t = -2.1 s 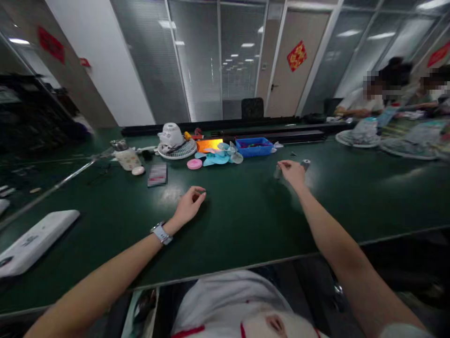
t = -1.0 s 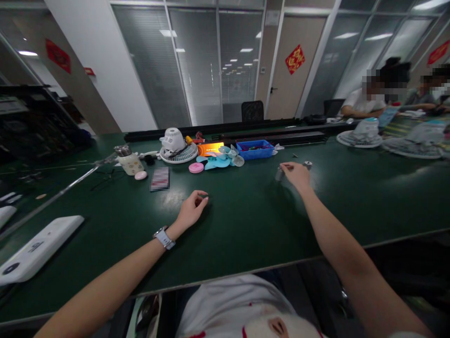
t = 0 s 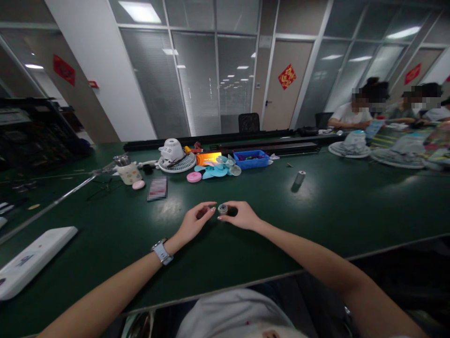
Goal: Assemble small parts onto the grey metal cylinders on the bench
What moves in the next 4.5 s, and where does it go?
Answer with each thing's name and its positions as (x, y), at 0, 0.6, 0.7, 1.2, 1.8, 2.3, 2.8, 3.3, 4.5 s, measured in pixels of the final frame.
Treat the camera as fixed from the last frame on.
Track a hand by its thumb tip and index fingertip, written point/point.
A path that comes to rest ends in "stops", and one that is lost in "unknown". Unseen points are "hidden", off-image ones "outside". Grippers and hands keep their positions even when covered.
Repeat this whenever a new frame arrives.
short grey metal cylinder: (223, 209) (222, 212) (222, 212) (274, 181) (273, 182) (273, 182) (273, 182) (273, 182) (217, 213)
small dark screw: hidden (218, 200) (214, 204) (213, 213) (210, 216) (222, 202) (272, 174) hidden hidden
left hand: (213, 210)/(216, 204) (217, 202)/(218, 200) (213, 204)/(213, 202) (209, 209)/(210, 204) (199, 202)/(203, 202) (199, 203)/(203, 202) (200, 204)/(205, 203) (201, 204)/(205, 204) (214, 205)/(216, 202)
right hand: (219, 217)/(219, 209) (217, 221)/(218, 211) (216, 221)/(218, 211) (268, 178)/(273, 178) (210, 220)/(210, 214) (224, 200)/(225, 200) (273, 173)/(274, 174) (273, 172)/(274, 174) (214, 223)/(213, 215)

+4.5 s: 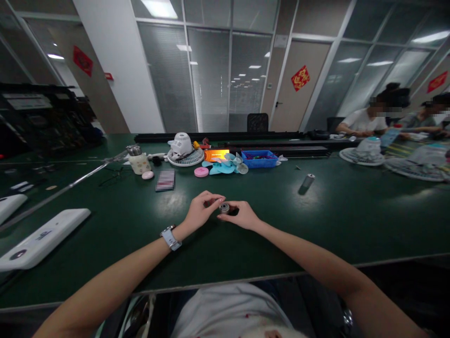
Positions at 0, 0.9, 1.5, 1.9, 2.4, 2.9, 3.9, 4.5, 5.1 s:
short grey metal cylinder: (224, 207) (286, 181) (284, 183) (284, 183) (284, 183) (284, 183) (225, 209) (244, 188) (271, 185)
left hand: (221, 200)/(223, 198) (203, 201)/(212, 199) (201, 204)/(209, 206) (201, 205)/(208, 207) (201, 204)/(208, 208) (201, 205)/(209, 208) (223, 205)/(226, 201) (218, 206)/(218, 206) (208, 197)/(211, 195)
right hand: (220, 218)/(219, 210) (279, 182)/(290, 177) (222, 211)/(215, 210) (285, 172)/(282, 168) (286, 175)/(281, 171) (285, 175)/(279, 173) (219, 216)/(219, 194) (240, 194)/(244, 176) (275, 180)/(284, 168)

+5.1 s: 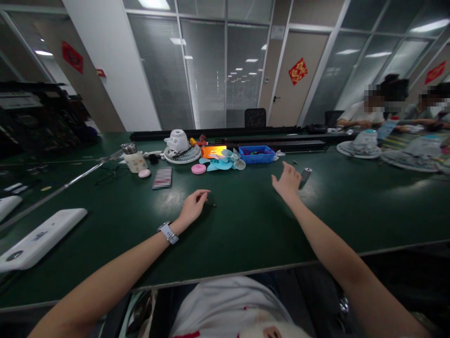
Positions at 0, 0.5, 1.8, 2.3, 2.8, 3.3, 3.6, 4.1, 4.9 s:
short grey metal cylinder: (268, 181) (285, 179) (285, 179) (285, 179) (254, 179) (226, 201) (224, 202) (280, 172) (284, 177)
small dark screw: (215, 206) (212, 206) hidden hidden hidden hidden (220, 195) (215, 204) (215, 204)
left hand: (206, 194)/(209, 192) (203, 195)/(208, 193) (206, 197)/(209, 195) (206, 197)/(210, 196) (216, 198)/(217, 193) (224, 200)/(226, 199) (217, 195)/(219, 195) (206, 196)/(211, 191) (198, 199)/(206, 198)
right hand: (272, 175)/(281, 163) (212, 208)/(211, 206) (287, 171)/(286, 169) (285, 173)/(286, 172) (248, 183)/(254, 167) (221, 211)/(218, 188) (220, 212)/(218, 189) (274, 173)/(281, 162) (215, 210)/(208, 206)

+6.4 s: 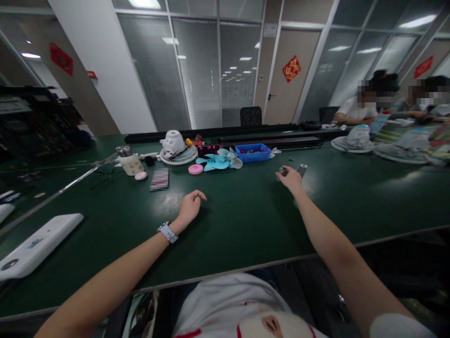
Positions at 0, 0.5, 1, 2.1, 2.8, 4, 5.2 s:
short grey metal cylinder: (283, 173) (222, 197) (218, 201) (280, 174) (280, 174) (280, 174) (222, 202)
left hand: (197, 200)/(205, 200) (215, 198)/(219, 191) (213, 193)/(215, 193) (202, 193)/(206, 191) (203, 195)/(207, 193) (205, 196)/(208, 195) (218, 201)/(222, 197)
right hand: (277, 173)/(284, 167) (219, 204)/(217, 185) (213, 212)/(212, 190) (224, 198)/(218, 187) (270, 169)/(261, 166) (282, 166)/(278, 163) (216, 212)/(214, 190)

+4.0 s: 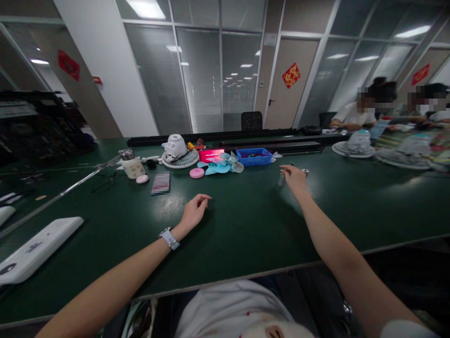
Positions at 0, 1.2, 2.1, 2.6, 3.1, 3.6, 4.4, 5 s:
short grey metal cylinder: (281, 178) (224, 207) (280, 173) (282, 176) (284, 179) (284, 179) (284, 179) (229, 197)
left hand: (206, 200)/(210, 199) (220, 205)/(223, 201) (215, 205)/(216, 204) (201, 200)/(208, 201) (200, 200)/(203, 207) (202, 201)/(204, 208) (202, 201)/(204, 209) (216, 201)/(217, 196)
right hand: (284, 170)/(280, 167) (218, 216)/(216, 194) (274, 173)/(282, 161) (271, 178)/(282, 165) (218, 210)/(212, 210) (287, 170)/(286, 165) (284, 173)/(286, 170) (226, 198)/(228, 190)

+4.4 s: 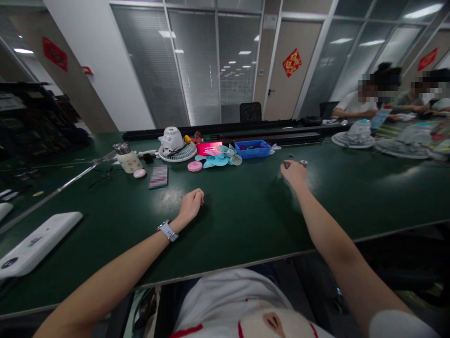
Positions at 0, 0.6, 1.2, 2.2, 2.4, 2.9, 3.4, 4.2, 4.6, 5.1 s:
short grey metal cylinder: (283, 171) (227, 190) (220, 196) (280, 171) (280, 171) (280, 171) (280, 171) (279, 169) (226, 188) (222, 197)
left hand: (200, 194)/(202, 202) (214, 194)/(215, 189) (213, 189)/(215, 187) (203, 191)/(200, 199) (201, 192)/(199, 198) (200, 194)/(199, 198) (200, 194)/(204, 197) (203, 193)/(208, 196) (215, 194)/(217, 188) (219, 194)/(220, 192)
right hand: (282, 165)/(284, 163) (224, 191)/(226, 183) (216, 206)/(215, 186) (242, 178)/(242, 166) (213, 206)/(207, 201) (270, 162)/(265, 158) (285, 162)/(280, 159) (272, 169)/(278, 166) (222, 194)/(223, 185) (216, 204)/(218, 187)

